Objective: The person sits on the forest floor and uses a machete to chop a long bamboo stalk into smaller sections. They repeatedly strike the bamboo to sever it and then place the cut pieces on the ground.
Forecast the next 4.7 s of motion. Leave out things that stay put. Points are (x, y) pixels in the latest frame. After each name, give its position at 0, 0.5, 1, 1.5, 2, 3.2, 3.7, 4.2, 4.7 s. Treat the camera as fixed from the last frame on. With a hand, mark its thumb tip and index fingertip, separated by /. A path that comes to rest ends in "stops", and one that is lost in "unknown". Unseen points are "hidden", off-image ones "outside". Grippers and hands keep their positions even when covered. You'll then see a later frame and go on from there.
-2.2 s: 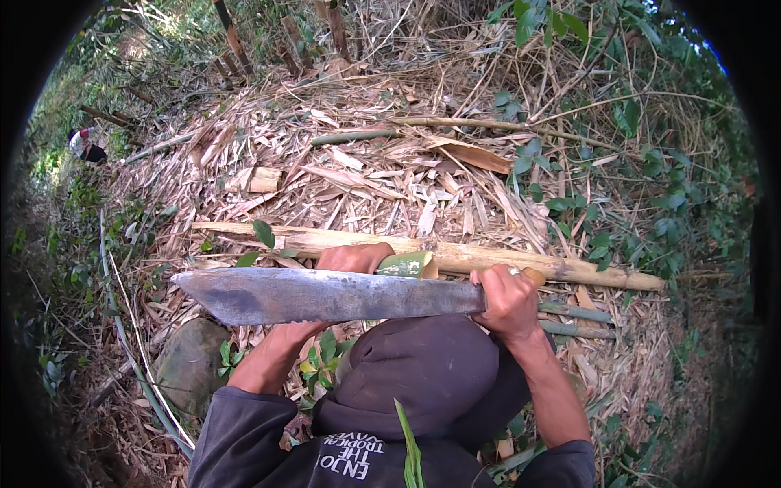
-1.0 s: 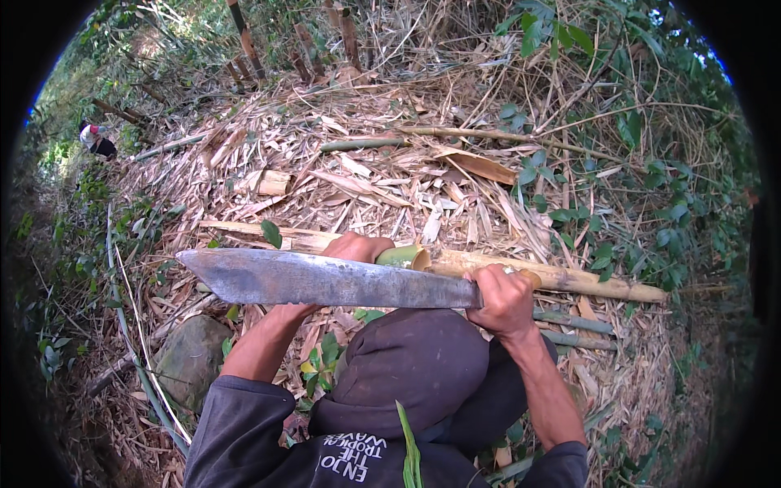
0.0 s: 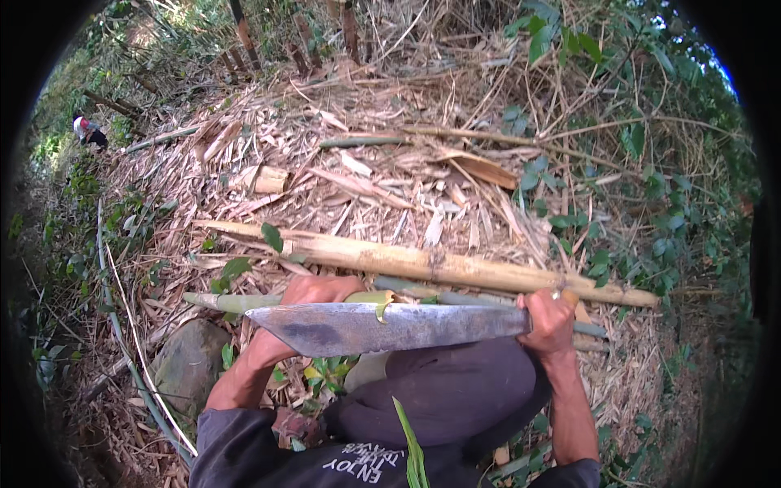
machete with wooden handle: (409, 326) (401, 285) (351, 312) (371, 314) (590, 218) (352, 320) (512, 113) (349, 307) (360, 325)
green bamboo section: (293, 303) (322, 288) (328, 283) (341, 288) (317, 273) (320, 290) (296, 271) (319, 286) (313, 296)
left hand: (365, 318)/(360, 300) (407, 297)/(408, 277) (405, 304)/(396, 279) (421, 311)/(409, 288) (397, 276)/(388, 252) (397, 306)/(390, 286) (367, 276)/(360, 253) (396, 297)/(383, 276) (393, 306)/(384, 288)
right hand: (515, 311)/(522, 308) (503, 314)/(509, 303) (471, 303)/(476, 298) (491, 301)/(495, 304) (585, 307)/(588, 313) (466, 293)/(472, 292) (554, 243)/(562, 248) (464, 298)/(469, 292) (481, 289)/(485, 293)

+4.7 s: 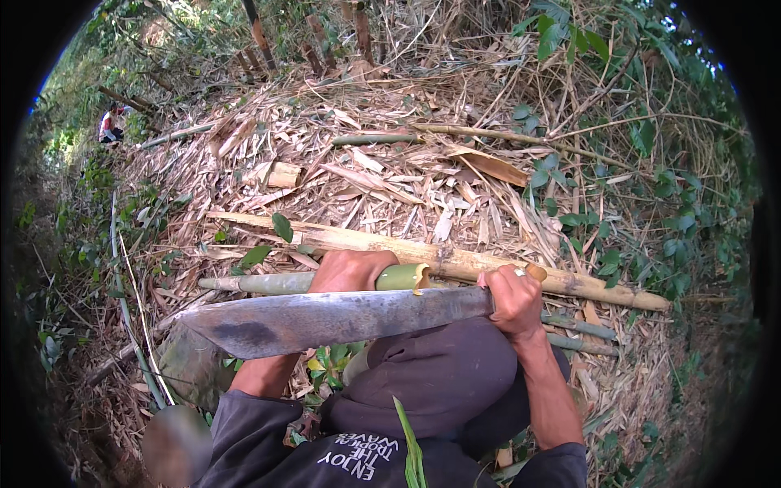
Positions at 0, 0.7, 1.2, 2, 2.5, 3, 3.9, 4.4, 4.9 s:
machete with wooden handle: (364, 315) (439, 259) (535, 160) (364, 291) (573, 253) (394, 237) (359, 285) (359, 297) (564, 183)
green bamboo section: (317, 282) (260, 301) (311, 266) (333, 269) (256, 290) (307, 263) (332, 270) (328, 273) (304, 264)
left hand: (396, 294)/(387, 277) (330, 306)/(332, 290) (399, 272)/(388, 235) (409, 273)/(397, 256) (318, 323)/(309, 291) (394, 267)/(386, 245) (406, 282)/(398, 264) (407, 281)/(397, 268) (389, 270)/(371, 239)
right hand: (485, 281)/(489, 286) (517, 304)/(525, 308) (577, 271)/(586, 273) (478, 275)/(481, 276) (571, 300)/(574, 305) (502, 282)/(509, 273) (470, 286)/(474, 278) (478, 289)/(482, 284) (563, 264)/(567, 273)

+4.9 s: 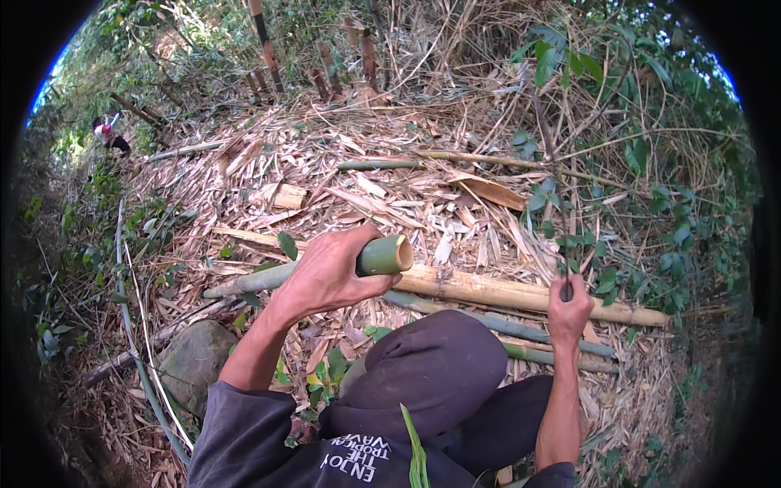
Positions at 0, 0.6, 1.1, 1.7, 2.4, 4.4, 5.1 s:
machete with wooden handle: (559, 201) (361, 299) (363, 325) (463, 203) (351, 312) (528, 154) (298, 287)
green bamboo section: (312, 272) (327, 281) (316, 294) (317, 284) (326, 286) (287, 274) (297, 281)
left hand: (393, 280)/(377, 251) (398, 292)/(387, 272) (394, 301)/(386, 283) (396, 293)/(383, 268) (395, 297)/(389, 278) (373, 269)/(352, 241) (365, 287)/(358, 252)
right hand: (559, 278)/(563, 287) (466, 302)/(471, 292) (479, 295)/(479, 297) (516, 290)/(522, 293) (459, 305)/(462, 292) (527, 247)/(530, 256) (434, 297)/(444, 288)

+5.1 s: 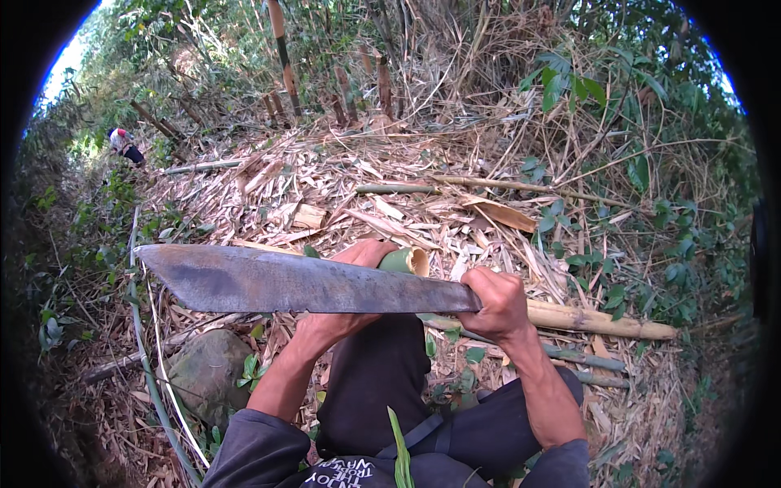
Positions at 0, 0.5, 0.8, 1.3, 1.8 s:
machete with wooden handle: (332, 287) (337, 274) (475, 195) (373, 191) (321, 291)
green bamboo section: (334, 278) (314, 297) (301, 273) (318, 267) (322, 281)
left hand: (398, 287)/(394, 252) (401, 297)/(392, 265) (385, 268)/(367, 230) (406, 262)/(395, 226) (379, 296)/(377, 258)
right hand: (460, 298)/(469, 288) (465, 285)/(469, 278) (496, 256)/(505, 265) (474, 276)/(482, 271) (459, 303)/(464, 288)

